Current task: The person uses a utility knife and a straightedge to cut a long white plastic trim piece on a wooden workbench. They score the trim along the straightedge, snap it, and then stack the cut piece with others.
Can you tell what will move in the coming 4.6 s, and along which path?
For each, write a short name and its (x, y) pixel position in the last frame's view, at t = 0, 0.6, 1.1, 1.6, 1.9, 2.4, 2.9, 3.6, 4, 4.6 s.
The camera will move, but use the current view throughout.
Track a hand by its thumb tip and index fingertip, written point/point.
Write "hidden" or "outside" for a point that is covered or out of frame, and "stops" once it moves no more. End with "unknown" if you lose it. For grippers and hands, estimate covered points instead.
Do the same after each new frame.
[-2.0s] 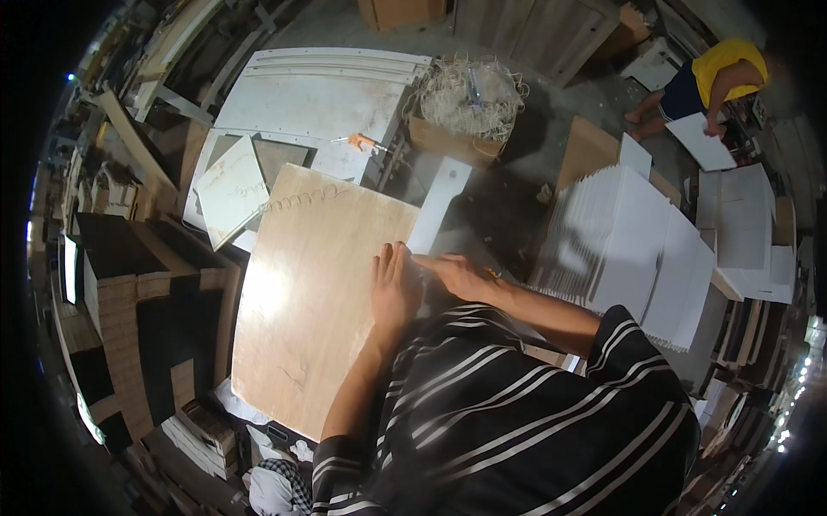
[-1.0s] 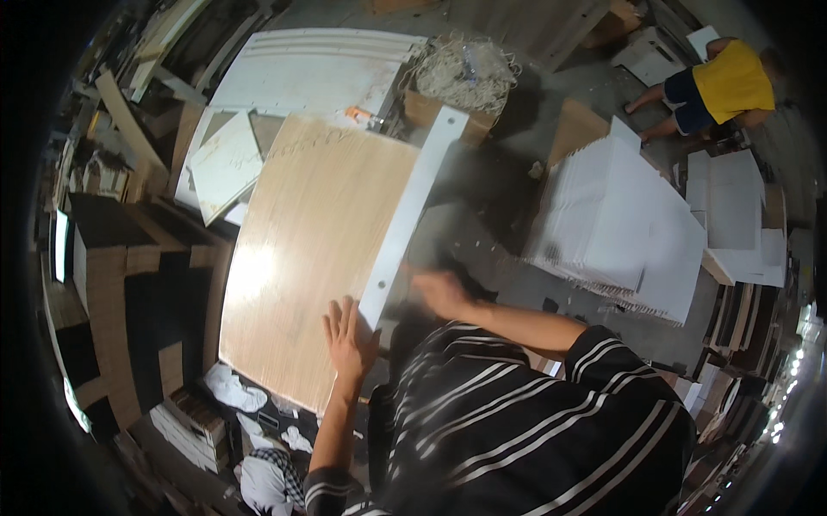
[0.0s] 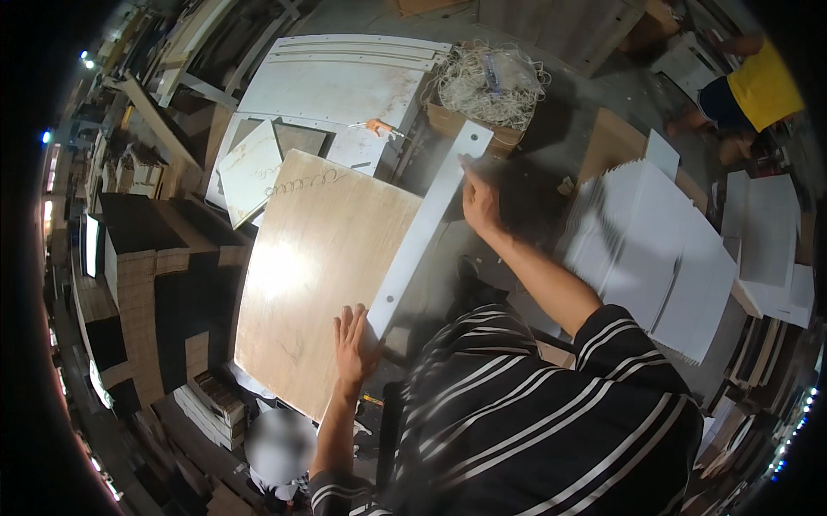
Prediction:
long white trim strip with holes: (381, 313) (410, 240) (394, 280) (412, 232) (414, 232) (417, 221) (418, 220) (439, 176) (440, 169) (437, 178)
left hand: (382, 339)/(363, 309) (410, 264)/(393, 234) (379, 343)/(356, 317) (396, 301)/(373, 272) (371, 357)/(349, 331) (375, 355)/(352, 330) (378, 352)/(355, 328) (391, 318)/(371, 288) (387, 330)/(364, 305) (369, 366)/(349, 347)
right hand: (466, 191)/(455, 166) (470, 170)/(461, 156) (481, 134)/(471, 111) (439, 231)/(419, 212) (482, 138)/(471, 114) (423, 284)/(403, 275) (482, 123)/(473, 99) (445, 204)/(433, 184) (442, 208)/(426, 189) (401, 320)/(379, 307)

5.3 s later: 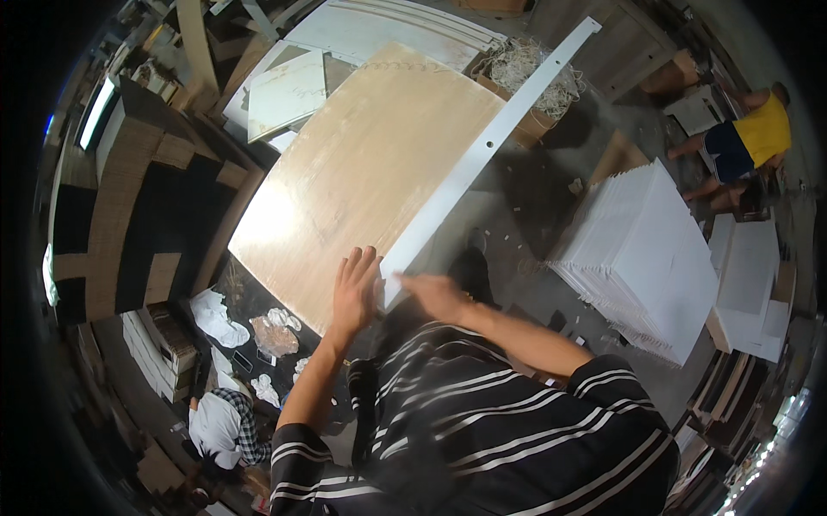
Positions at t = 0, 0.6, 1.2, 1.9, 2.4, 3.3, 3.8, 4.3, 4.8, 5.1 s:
long white trim strip with holes: (519, 106) (517, 104) (512, 102) (510, 106) (510, 105) (513, 105) (516, 101) (492, 116) (385, 214) (394, 206)
yellow and black utility knife: hidden hidden hidden hidden (429, 326) (453, 309) (466, 300) (500, 239) (436, 159) (368, 149)
left hand: (377, 281)/(377, 258) (374, 284)/(378, 260) (380, 281)/(380, 258) (379, 275)/(382, 258) (378, 274)/(381, 258) (377, 273)/(379, 257) (395, 287)/(389, 254) (360, 292)/(351, 277) (275, 376)/(270, 375) (280, 388)/(274, 385)
right hand: (423, 281)/(405, 267) (489, 172)/(489, 146) (415, 277)/(396, 257) (415, 288)/(395, 267) (397, 337)/(370, 326) (398, 308)/(380, 289) (457, 281)/(454, 259) (488, 231)/(487, 218) (419, 164)/(420, 156) (364, 154)/(358, 140)

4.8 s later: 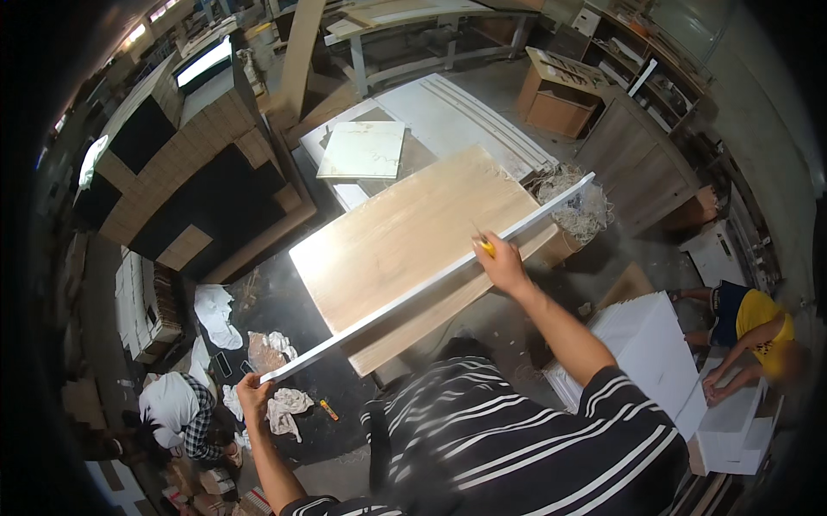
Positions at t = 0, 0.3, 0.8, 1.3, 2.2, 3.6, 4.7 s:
long white trim strip with holes: (433, 280) (430, 281) (429, 305) (469, 360) (466, 458) (479, 497) (478, 489)
yellow and black utility knife: (488, 248) (435, 223) (443, 217) (443, 217) hidden hidden hidden
left hand: (270, 383)/(266, 380) (269, 396)/(264, 391) (305, 426)/(288, 431) (447, 438)/(431, 430) (539, 458)/(532, 460) (529, 473)/(528, 477) (522, 468)/(520, 467)
right hand: (473, 248)/(475, 243) (429, 227)/(427, 214) (481, 264)/(480, 256) (492, 316)/(497, 298) (437, 477)/(433, 493) (467, 506)/(471, 508) (462, 500)/(463, 500)

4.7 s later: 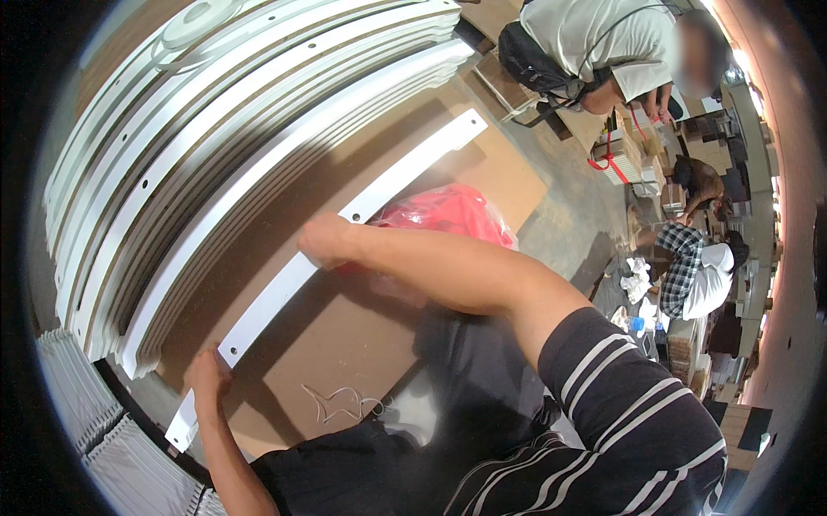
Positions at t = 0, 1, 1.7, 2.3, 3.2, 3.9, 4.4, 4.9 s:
long white trim strip with holes: (256, 175) (242, 185) (257, 209) (279, 194) (281, 206) (320, 192) (286, 206) (285, 209)
left hand: (214, 358)/(216, 352) (229, 362)/(211, 329) (187, 344)/(153, 305) (167, 346)/(156, 325) (159, 354)/(154, 340) (216, 297)/(207, 283) (157, 349)/(148, 330) (158, 353)/(152, 331)
right hand: (328, 254)/(323, 250) (271, 155)/(269, 153) (304, 191)/(286, 171) (353, 154)/(338, 135) (335, 177)/(321, 163) (409, 136)/(401, 129) (344, 174)/(330, 161) (345, 178)/(330, 165)

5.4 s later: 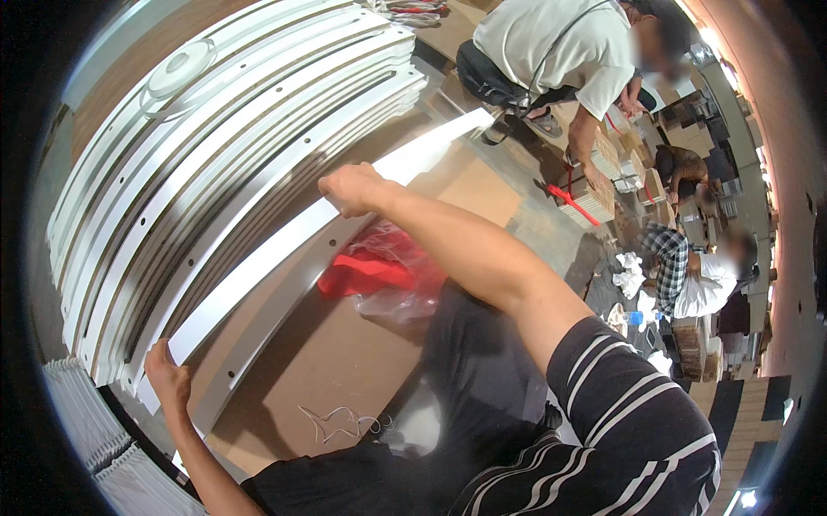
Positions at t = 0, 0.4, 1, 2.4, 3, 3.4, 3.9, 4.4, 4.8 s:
long white trim strip with holes: (284, 241) (297, 236) (269, 302) hidden outside outside outside hidden hidden
right hand: (344, 206)/(329, 195) (357, 200)/(345, 192) (236, 361)/(214, 333) unknown

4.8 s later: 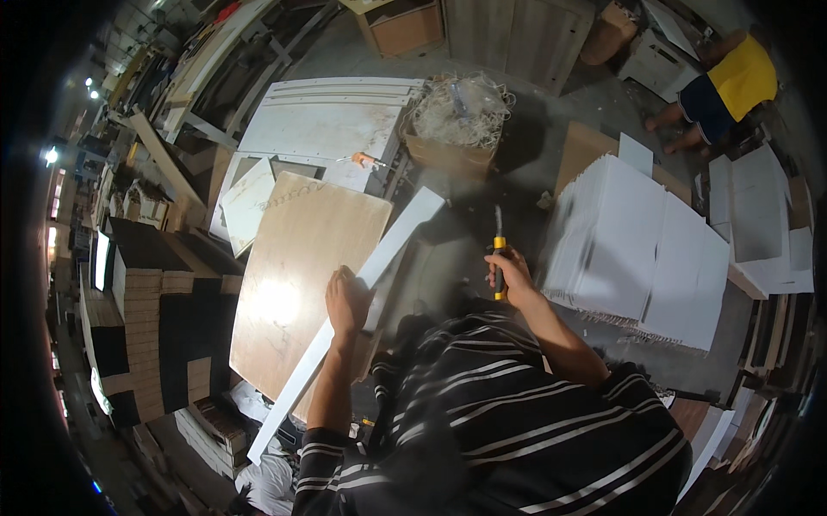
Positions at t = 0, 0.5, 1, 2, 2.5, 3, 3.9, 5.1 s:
long white trim strip with holes: (339, 313) (339, 330) (339, 331) (322, 355) (322, 362) (334, 362) (370, 366) (291, 319)
yellow and black utility knife: (499, 261) (457, 211) (462, 207) (474, 202) (468, 166) (440, 110) (449, 101) (487, 368)
left hand: (371, 290)/(355, 277) (371, 302)/(368, 282) (375, 307)/(377, 290) (308, 373)/(303, 371) (300, 387)/(293, 394) (289, 398)/(293, 404) (317, 407)/(312, 410) (416, 366)/(419, 361)
right hand: (486, 254)/(492, 255) (448, 196)/(455, 205) (455, 197)/(463, 203) (470, 180)/(478, 183) (459, 147)/(470, 156) (427, 104)/(444, 109) (436, 101)/(453, 105) (488, 341)/(493, 344)

